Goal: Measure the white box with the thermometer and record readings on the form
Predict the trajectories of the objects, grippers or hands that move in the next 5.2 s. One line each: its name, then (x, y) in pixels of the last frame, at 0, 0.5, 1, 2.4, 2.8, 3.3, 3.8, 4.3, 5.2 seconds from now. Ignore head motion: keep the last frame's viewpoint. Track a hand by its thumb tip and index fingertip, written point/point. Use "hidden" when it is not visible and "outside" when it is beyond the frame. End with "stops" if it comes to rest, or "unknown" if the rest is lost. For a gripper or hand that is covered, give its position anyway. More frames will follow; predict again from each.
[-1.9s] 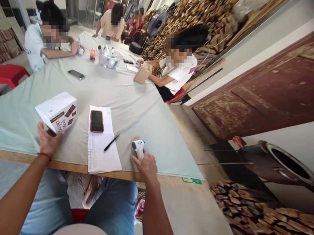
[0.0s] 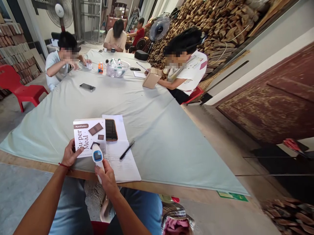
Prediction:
white Super Meal box: (89, 136) (78, 128) (75, 123) (80, 123) stops
white and blue infrared thermometer: (98, 157) (107, 160) (140, 171) (167, 167) stops
black pen: (127, 150) (127, 150) (127, 150) (140, 189) (137, 191) (134, 191) (134, 191) (136, 190) (141, 192)
left hand: (84, 147)/(80, 140) (79, 142)/(71, 137) (78, 141)/(63, 136) (112, 178)/(112, 166) stops
right hand: (96, 166)/(95, 162) (105, 169)/(103, 169) (135, 182)/(133, 171) (129, 180)/(126, 177) (122, 183)/(121, 186) (121, 183)/(120, 186) (121, 183)/(121, 187) (123, 183)/(122, 186) (125, 183)/(124, 186)

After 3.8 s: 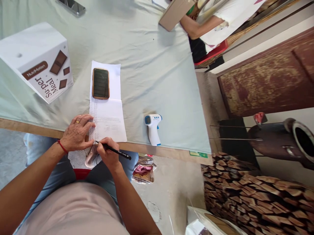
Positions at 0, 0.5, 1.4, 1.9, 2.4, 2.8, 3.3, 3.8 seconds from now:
white Super Meal box: (38, 61) (38, 61) (38, 61) (38, 61) (38, 61) (38, 61) (36, 71) (54, 83)
white and blue infrared thermometer: (153, 128) (153, 128) (153, 128) (153, 128) (153, 128) (152, 125) (148, 117) (70, 111)
black pen: (114, 150) (116, 150) (120, 152) (117, 150) (123, 122) (121, 112) stops
right hand: (101, 144)/(101, 147) (103, 143)/(102, 147) (105, 144)/(104, 146) (104, 144)/(103, 147) (124, 113)/(119, 106) (136, 120)/(142, 110) (137, 123)/(138, 120) (71, 120)/(72, 126)

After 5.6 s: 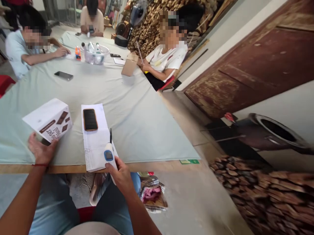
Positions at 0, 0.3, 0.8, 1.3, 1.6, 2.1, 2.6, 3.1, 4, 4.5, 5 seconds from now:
white and blue infrared thermometer: (109, 157) (117, 159) (139, 141) (141, 147) stops
black pen: (111, 135) (111, 135) (111, 135) (112, 136) (118, 144) (118, 164) (113, 174) (108, 176) (109, 175) stops
right hand: (106, 164)/(107, 157) (112, 166)/(111, 160) (137, 146)/(142, 142) (111, 140)/(112, 134) (119, 144)/(117, 136) (112, 160)/(107, 157) (102, 171)/(101, 172) (100, 172)/(99, 175) stops

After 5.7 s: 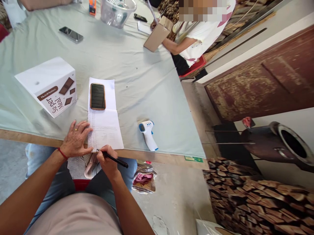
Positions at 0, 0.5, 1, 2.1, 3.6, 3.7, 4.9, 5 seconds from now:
black pen: (113, 159) (125, 161) (113, 150) (108, 151) (116, 132) (114, 124) (105, 129) (106, 129)
white paper form: (104, 114) (104, 114) (104, 114) (104, 114) (104, 117) (103, 116) (97, 126) (97, 125)
phone in orange case: (97, 97) (97, 97) (97, 97) (95, 94) (94, 88) (94, 88) (94, 95) (95, 95)
left hand: (91, 147)/(92, 131) (90, 146)/(91, 131) (88, 135)/(86, 124) (91, 111)/(87, 98) (86, 110)/(86, 104) (85, 109)/(86, 103) (81, 118)/(83, 109) (81, 117)/(83, 108)
right hand: (101, 153)/(100, 154) (113, 147)/(111, 146) (116, 138)/(116, 133) (111, 141)/(110, 136) (116, 122)/(117, 119) (115, 116)/(116, 112) (107, 122)/(108, 118) (107, 123)/(108, 118)

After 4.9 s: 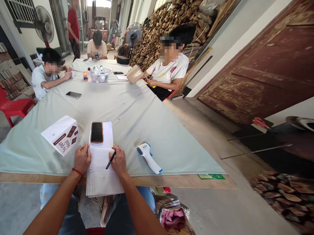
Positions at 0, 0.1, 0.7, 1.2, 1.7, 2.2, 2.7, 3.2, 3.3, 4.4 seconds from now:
white and blue infrared thermometer: (148, 157) (148, 157) (148, 157) (148, 157) (148, 157) (148, 157) (148, 157) (148, 157) (144, 151) (116, 163)
black pen: (111, 160) (111, 160) (109, 164) (107, 165) (107, 165) (107, 165) (132, 165) (115, 154) stops
left hand: (89, 152)/(90, 144) (89, 152)/(90, 144) (89, 150)/(91, 147) (93, 152)/(93, 147) (100, 162)/(100, 150) (100, 163)/(100, 150) (100, 162)/(100, 150) (100, 163)/(99, 151) (100, 163)/(99, 151) (70, 147)/(56, 141)
right hand: (111, 153)/(111, 149) (111, 153)/(111, 149) (110, 155)/(108, 151) (108, 156)/(104, 154) (107, 157)/(103, 153) (107, 156)/(103, 154) (131, 153)/(127, 149) (132, 151)/(126, 141) (141, 155)/(146, 147) (114, 166)/(116, 172)

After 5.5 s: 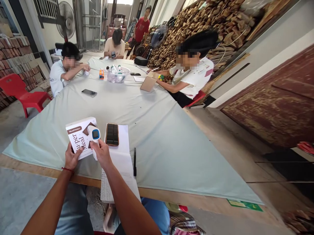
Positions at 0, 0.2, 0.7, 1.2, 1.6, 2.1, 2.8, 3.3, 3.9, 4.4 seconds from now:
white Super Meal box: (81, 137) (81, 137) (81, 137) (81, 137) (79, 134) (78, 132) (76, 129) stops
white and blue infrared thermometer: (95, 137) (94, 137) (95, 138) (95, 139) (116, 150) (149, 164) (158, 155) (162, 162) stops
black pen: (135, 162) (135, 162) (135, 162) (135, 162) (135, 162) (135, 162) (135, 162) (141, 156) (131, 157) (131, 154)
left hand: (83, 147)/(77, 141) (83, 147)/(78, 142) (83, 147)/(78, 141) (83, 147)/(77, 141) (81, 147)/(70, 141) unknown
right hand: (91, 141)/(92, 148) (91, 141)/(93, 148) (91, 142)/(93, 148) (90, 142)/(93, 149) (111, 154)/(110, 158) (142, 168)/(139, 160) (151, 158)/(155, 154) (139, 149)/(136, 143) (118, 149)/(115, 148) (118, 150)/(117, 151)

